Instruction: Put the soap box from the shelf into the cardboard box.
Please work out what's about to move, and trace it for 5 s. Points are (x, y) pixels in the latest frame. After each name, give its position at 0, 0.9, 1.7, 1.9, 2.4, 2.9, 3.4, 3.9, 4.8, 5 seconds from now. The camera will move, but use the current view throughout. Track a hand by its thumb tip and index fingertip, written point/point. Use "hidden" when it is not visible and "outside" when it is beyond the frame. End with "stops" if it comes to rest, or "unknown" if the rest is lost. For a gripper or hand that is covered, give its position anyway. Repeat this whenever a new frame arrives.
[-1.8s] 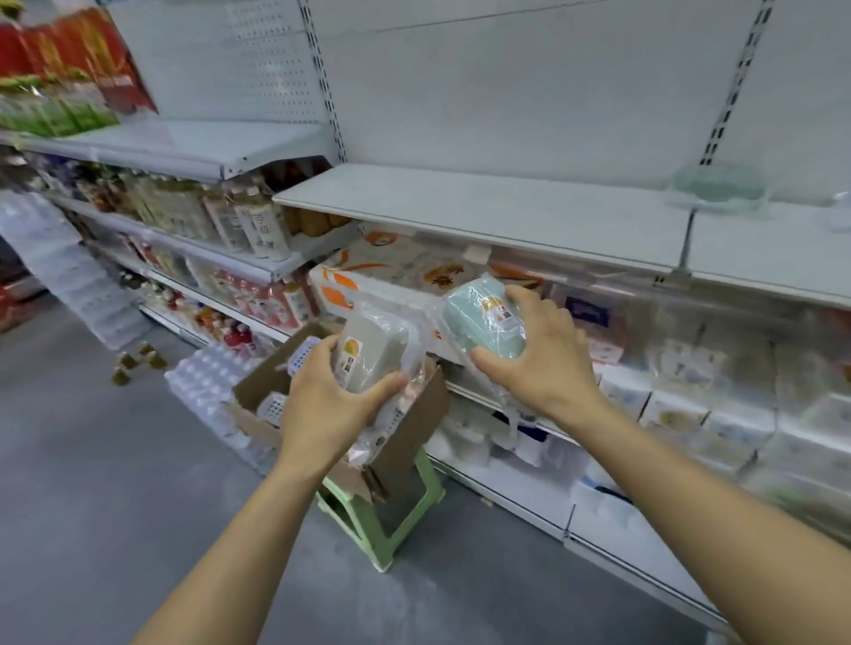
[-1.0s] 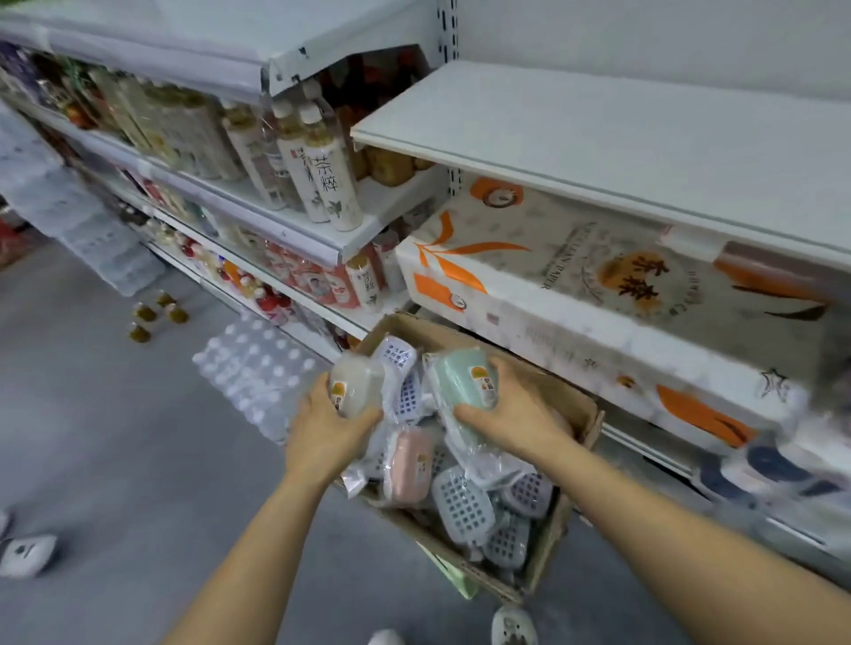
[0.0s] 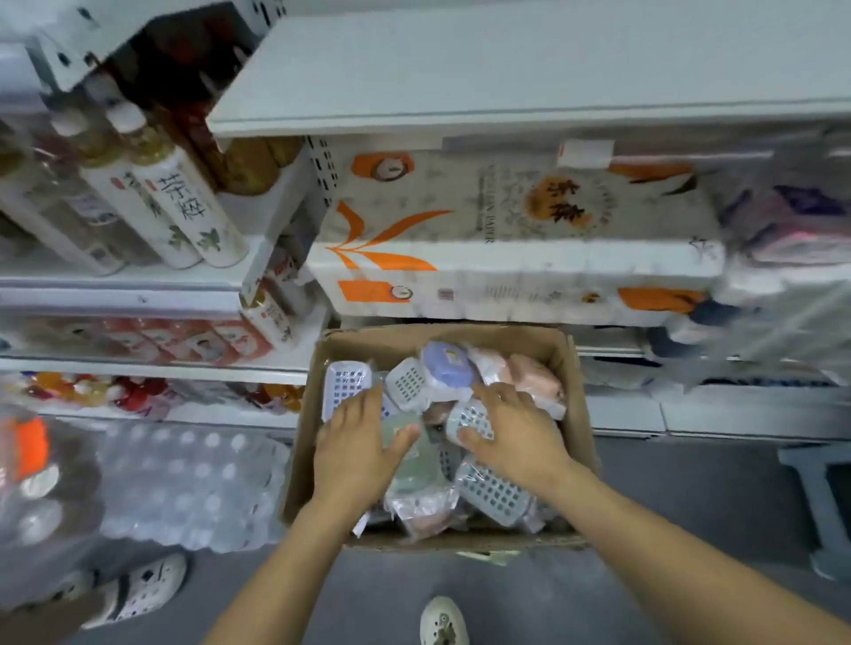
pink soap box: hidden outside outside outside outside outside hidden hidden outside (735, 477)
green soap box: hidden outside outside outside outside outside outside hidden outside (757, 370)

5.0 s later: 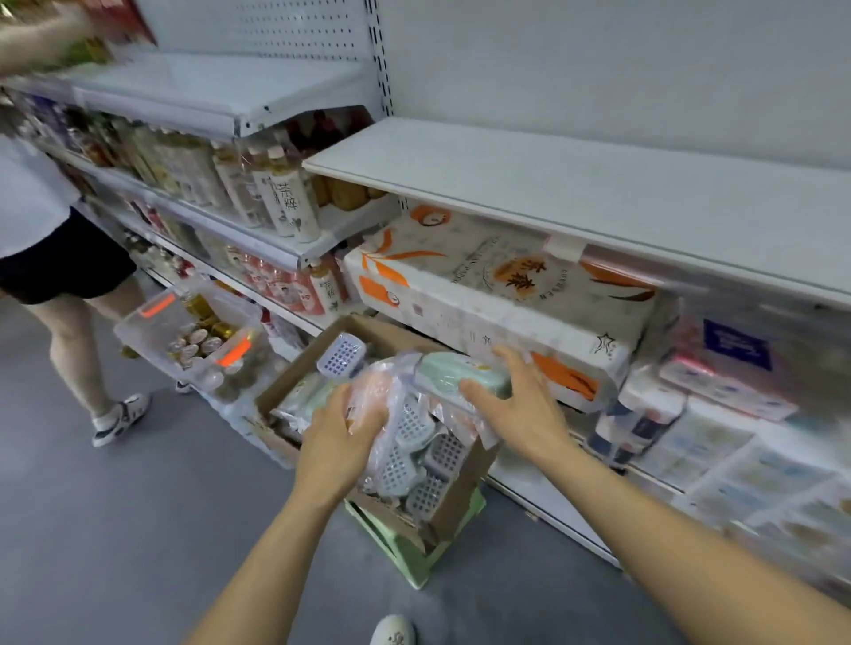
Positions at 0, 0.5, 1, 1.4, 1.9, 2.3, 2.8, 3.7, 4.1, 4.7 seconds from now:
pink soap box: (371, 398) (381, 423) (371, 454) stops
green soap box: (461, 379) (421, 426) (423, 450) stops
left hand: (383, 406)/(357, 379) (385, 426)/(371, 403) (427, 390)/(418, 355) (798, 572)/(746, 432) unknown
right hand: (463, 381)/(491, 342) (410, 421)/(436, 416) (451, 404)/(472, 388) outside unknown

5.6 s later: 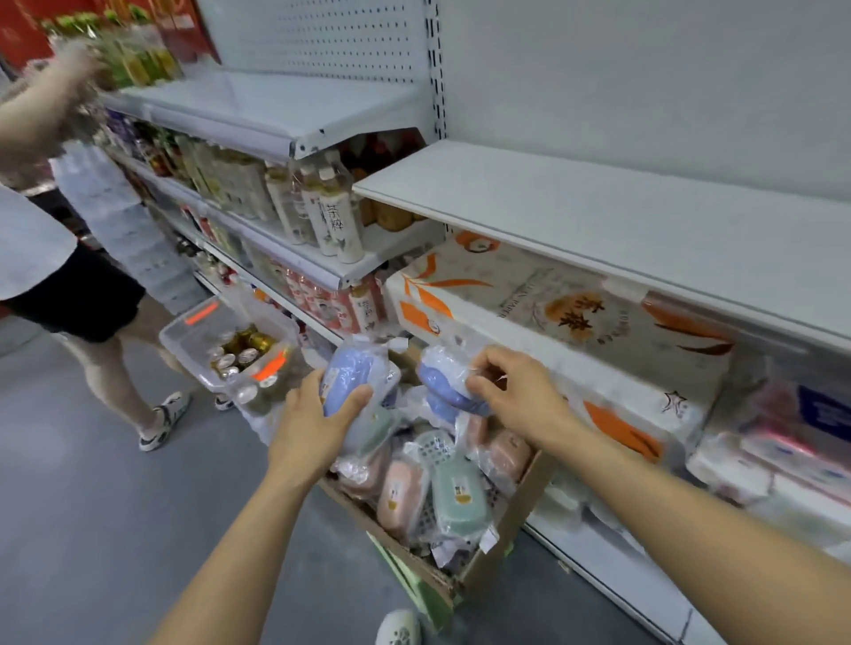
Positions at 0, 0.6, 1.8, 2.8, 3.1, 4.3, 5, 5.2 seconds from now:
blue soap box: (352, 379) (370, 378) hidden hidden hidden hidden (363, 385) (363, 385)
blue soap box: (452, 380) (396, 378) hidden hidden hidden hidden hidden hidden
left hand: (369, 384)/(328, 367) (367, 379)/(359, 366) unknown
right hand: (474, 379)/(477, 384) (397, 384)/(394, 387) unknown

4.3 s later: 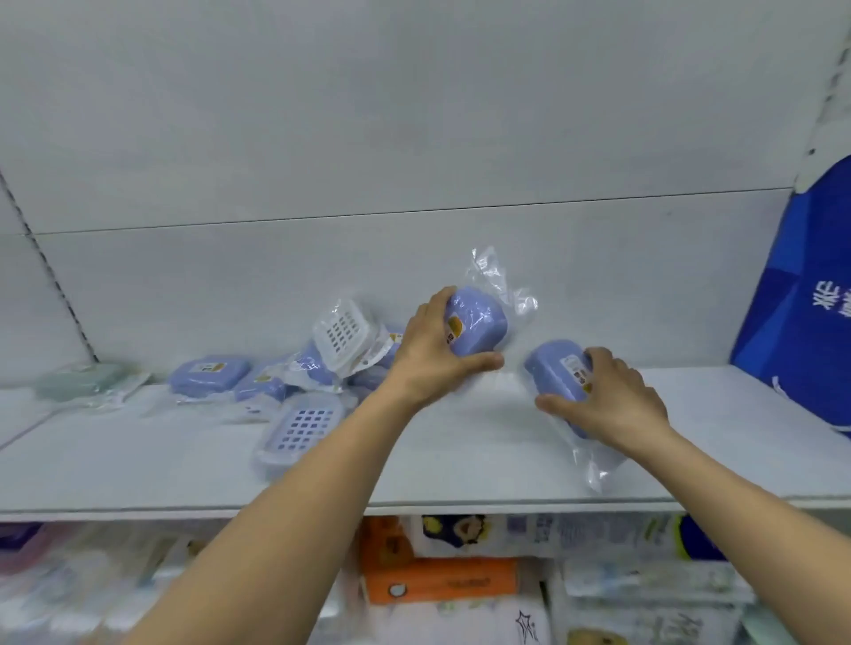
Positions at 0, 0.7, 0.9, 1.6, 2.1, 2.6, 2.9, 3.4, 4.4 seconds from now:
blue soap box: (473, 321) outside outside outside outside outside outside stops
blue soap box: (564, 376) outside outside outside outside outside stops
left hand: (503, 360)/(457, 288) outside outside outside outside outside outside outside (139, 407)/(171, 358)
right hand: (537, 398)/(584, 363) outside outside outside outside outside outside outside (195, 395)/(244, 354)

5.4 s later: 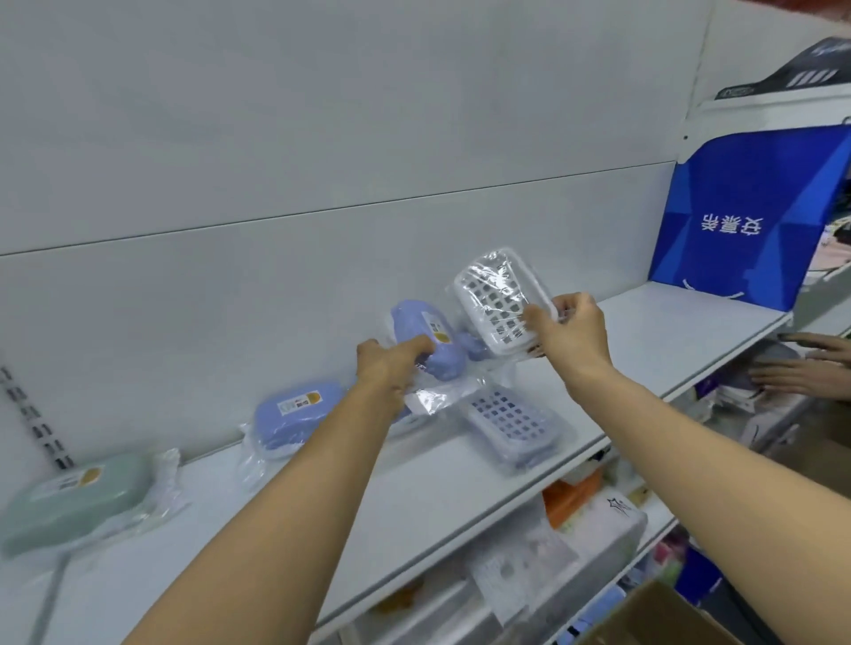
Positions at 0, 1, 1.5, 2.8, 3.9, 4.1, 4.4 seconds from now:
pale grey perforated soap box: (504, 302) outside outside hidden hidden hidden hidden
blue soap box: (389, 400) (389, 400) (389, 400) (389, 400) (405, 398) (396, 400) (387, 419)
blue soap box: hidden hidden hidden outside (488, 312) (484, 315) (503, 322)

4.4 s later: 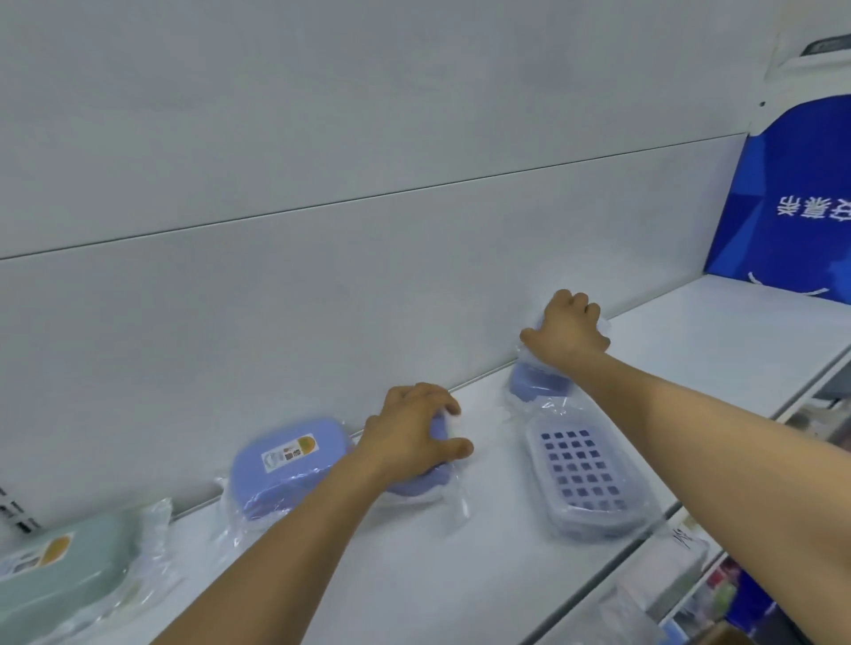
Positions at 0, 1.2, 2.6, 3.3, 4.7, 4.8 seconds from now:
blue soap box: (539, 380) (539, 380) (539, 380) (539, 380) (556, 355) (547, 365)
blue perforated soap box: (582, 472) (582, 472) (582, 472) (582, 472) (622, 426) (621, 439)

